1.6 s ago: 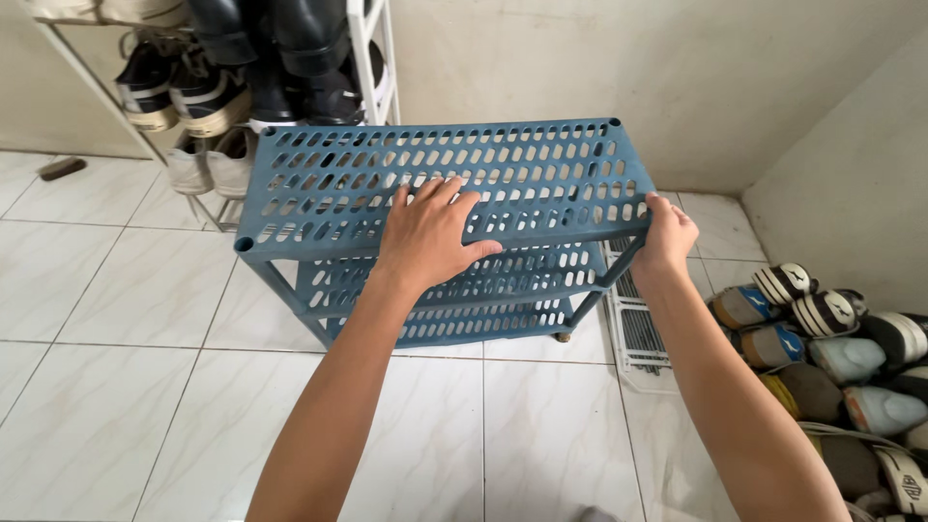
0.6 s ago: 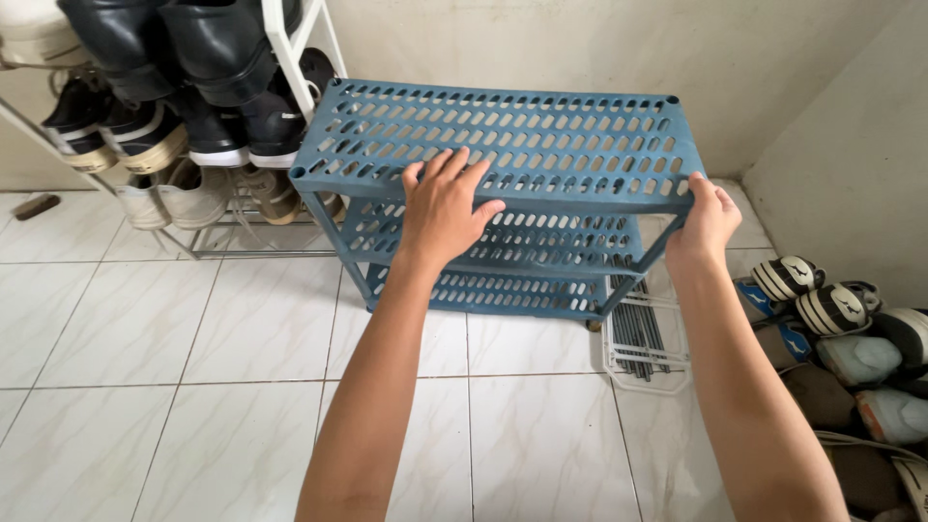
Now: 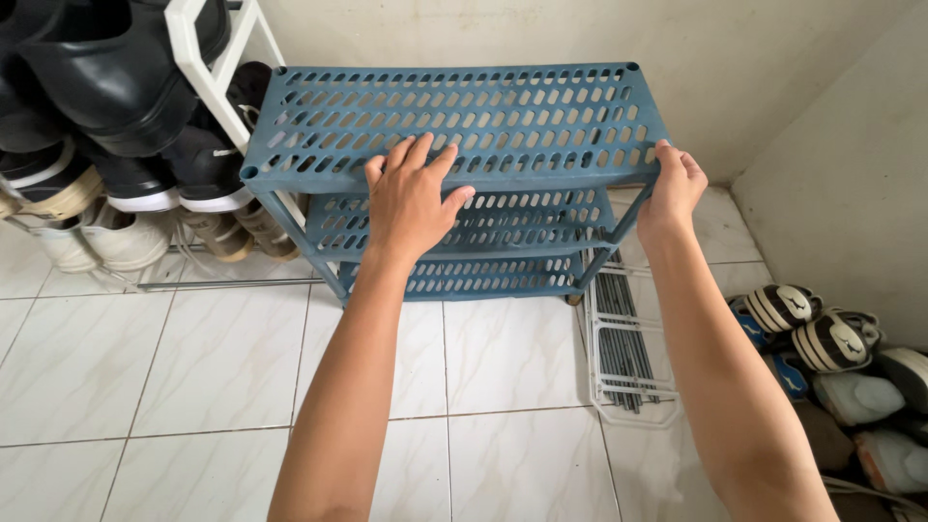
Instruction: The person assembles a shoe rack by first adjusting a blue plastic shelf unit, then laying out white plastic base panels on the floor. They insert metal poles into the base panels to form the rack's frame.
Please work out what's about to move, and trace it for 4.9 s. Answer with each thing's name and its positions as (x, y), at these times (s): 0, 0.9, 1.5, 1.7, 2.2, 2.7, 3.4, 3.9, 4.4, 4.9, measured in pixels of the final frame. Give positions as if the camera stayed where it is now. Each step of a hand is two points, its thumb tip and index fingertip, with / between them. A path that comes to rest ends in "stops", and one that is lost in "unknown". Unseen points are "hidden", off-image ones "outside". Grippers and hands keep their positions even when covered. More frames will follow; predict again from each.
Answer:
blue plastic shelf unit: (457, 181) (459, 156) (450, 165) stops
white plastic frame panel: (632, 326) (632, 326) (632, 326) (632, 326) (618, 286) (623, 307) (606, 288) (502, 337) (462, 351) (463, 361)
left hand: (471, 193)/(452, 146) (461, 156)/(452, 118) (577, 326)/(564, 300) (596, 359)/(578, 334) (599, 367)/(586, 346) (600, 335)/(588, 328) (515, 316)/(507, 318) (461, 353)/(456, 352) (423, 359)/(430, 366) (416, 365)/(402, 356)
right hand: (665, 141)/(663, 156) (655, 128)/(672, 138) (632, 358)/(639, 333) (625, 373)/(635, 343) (627, 391)/(631, 372) (630, 382)/(627, 370) (587, 343)/(603, 335) (464, 372)/(475, 372) (485, 372)/(502, 345) (483, 377)/(492, 364)

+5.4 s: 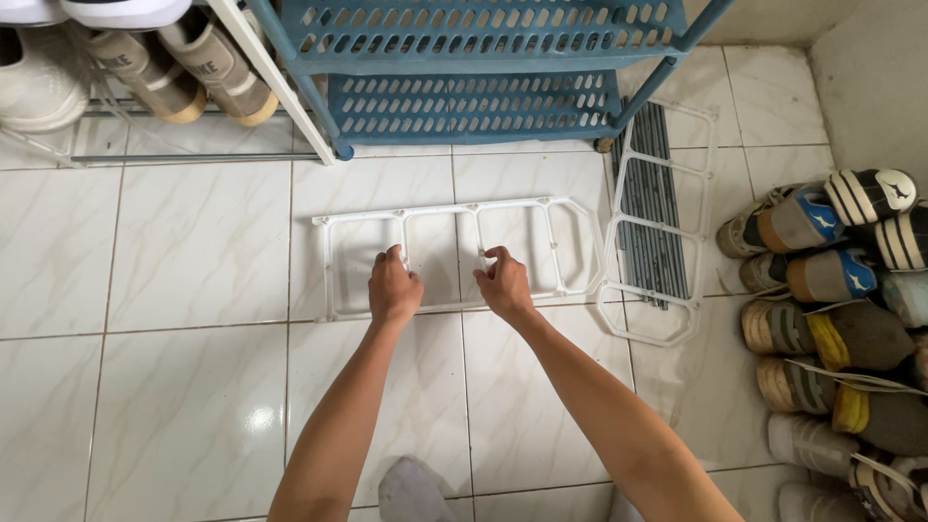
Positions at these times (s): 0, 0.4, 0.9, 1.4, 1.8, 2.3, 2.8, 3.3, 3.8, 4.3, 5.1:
white plastic frame panel: (660, 222) (660, 222) (660, 222) (652, 212) (658, 218) (623, 196) (509, 199) (512, 167) (497, 219) (483, 297) (492, 310)
left hand: (408, 274)/(396, 249) (413, 266)/(401, 244) (437, 275)/(425, 242) (549, 305)/(552, 282) (567, 289)/(558, 272) (583, 220)/(582, 202) (437, 188)/(462, 177) (411, 161)/(432, 143) (408, 192)/(404, 160) (393, 301)/(391, 259) (431, 308)/(458, 283)
right hand: (479, 273)/(489, 256) (491, 274)/(493, 258) (599, 291)/(615, 265) (616, 295)/(613, 274) (620, 281)/(614, 266) (565, 282)/(565, 267) (606, 211)/(646, 181) (564, 192)/(591, 154) (570, 201)/(571, 197) (543, 283)/(544, 282) (523, 288)/(529, 273)

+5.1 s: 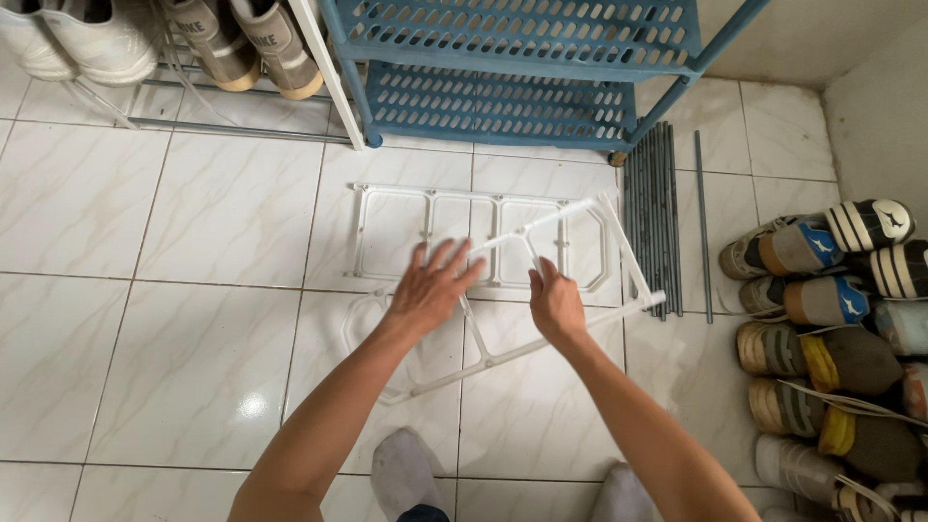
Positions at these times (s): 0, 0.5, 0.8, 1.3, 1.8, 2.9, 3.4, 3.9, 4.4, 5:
white plastic frame panel: (500, 297) (522, 252) (501, 198) (496, 204) (548, 288) (496, 337) (494, 302) (496, 286) (488, 282) (484, 286)
left hand: (446, 281)/(473, 260) (473, 271)/(483, 275) (471, 250)/(482, 241) (508, 277)/(506, 257) (473, 284)/(445, 247) (448, 325)/(434, 315) (447, 292)/(437, 284) (454, 279)/(442, 273) (460, 276)/(453, 244) (472, 274)/(447, 244)
right hand: (533, 271)/(540, 259) (549, 229)/(555, 196) (523, 266)/(527, 254) (546, 237)/(536, 251) (538, 269)/(536, 281) (508, 324)/(524, 315) (505, 290)/(520, 278) (505, 271)/(520, 259) (564, 267)/(557, 236) (564, 267)/(559, 239)

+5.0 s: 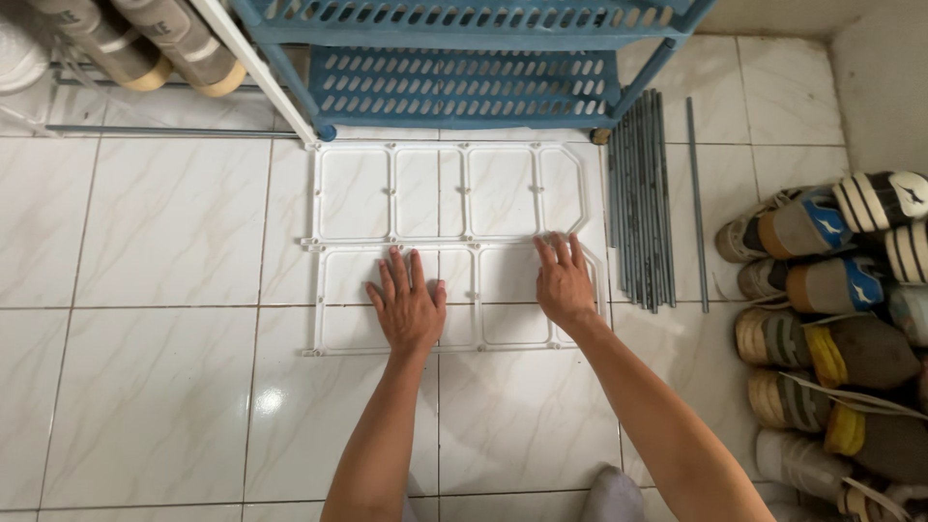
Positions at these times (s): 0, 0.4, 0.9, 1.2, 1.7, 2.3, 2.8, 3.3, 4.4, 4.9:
gray metal pole: hidden hidden hidden (620, 179) (613, 187) (629, 194) (565, 100) (280, 161) (230, 213) (237, 216)
left hand: (442, 285)/(412, 252) (444, 289)/(418, 255) (568, 288)/(562, 249) (577, 296)/(568, 256) (578, 294)/(571, 255) (609, 257)/(593, 229) (558, 208)/(561, 204) (356, 189)/(361, 226) (254, 206)/(271, 253) (256, 207)/(270, 253)
right hand: (545, 271)/(540, 239) (613, 289)/(602, 258) (638, 255)/(637, 249) (614, 249)/(620, 248) (605, 239)/(612, 251) (606, 296)/(600, 300) (532, 274)/(536, 263) (433, 279)/(433, 248) (332, 312)/(334, 268) (333, 316)/(330, 269)

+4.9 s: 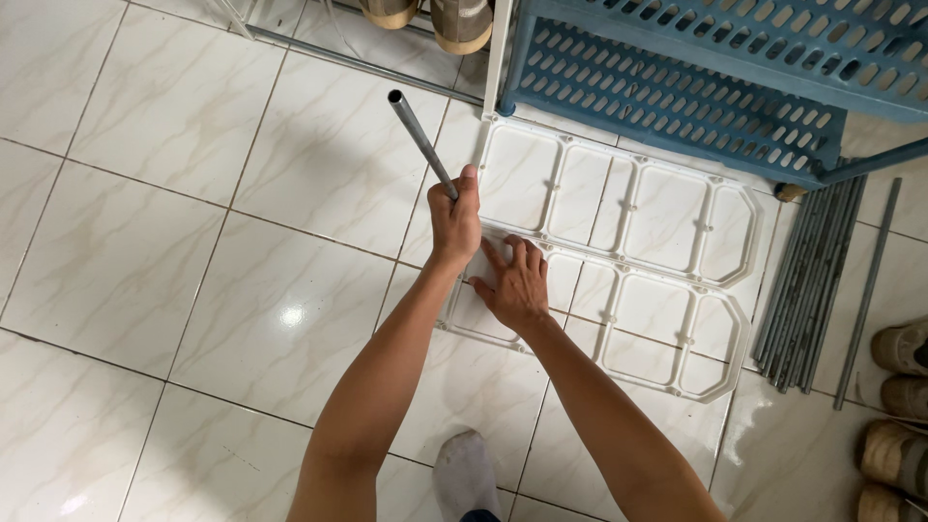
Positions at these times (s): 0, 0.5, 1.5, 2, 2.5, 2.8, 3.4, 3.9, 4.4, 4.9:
gray metal pole: (441, 170) (452, 140) (480, 166) (485, 155) (482, 172) (480, 187) (485, 167) stops
left hand: (469, 167)/(461, 214) (478, 153)/(467, 200) (494, 169)/(480, 209) (501, 166)/(487, 203) (479, 213)/(486, 207) (475, 216)/(482, 210) (481, 217)/(482, 210) (476, 216)/(479, 209) (482, 213)/(482, 211) (469, 220)/(478, 213)

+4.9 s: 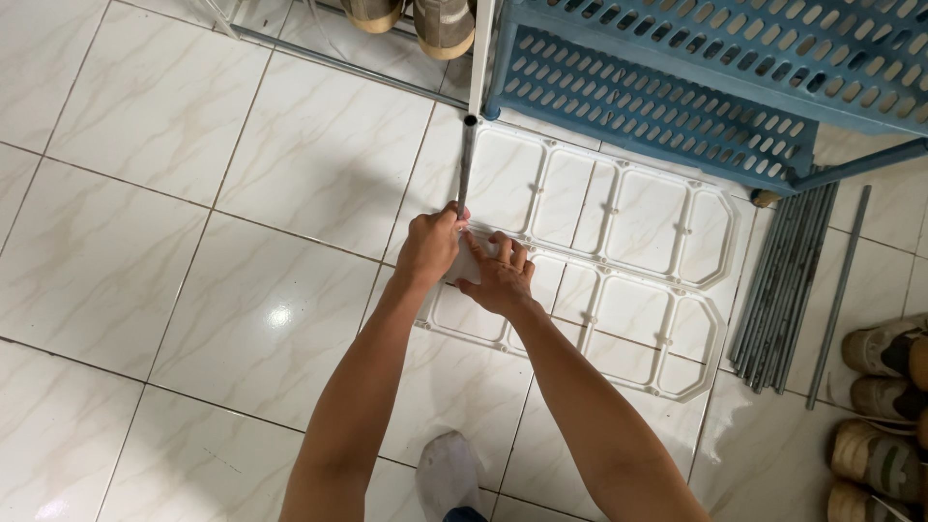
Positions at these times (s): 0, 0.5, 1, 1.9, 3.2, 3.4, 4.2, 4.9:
gray metal pole: hidden hidden hidden hidden (766, 259) (764, 264) (775, 274) (762, 307)
left hand: (454, 224)/(463, 217) (464, 219)/(451, 217) (581, 275)/(570, 269) (627, 377)/(639, 335) (616, 387)/(624, 350) (615, 378)/(626, 354) (614, 362)/(607, 334) (732, 395)/(713, 368)
right hand: (457, 291)/(467, 234) (468, 284)/(468, 233) (625, 284)/(620, 266) (703, 360)/(722, 329) (713, 361)/(724, 345) (711, 366)/(720, 354) (741, 378)/(735, 371) (703, 453)/(705, 449)

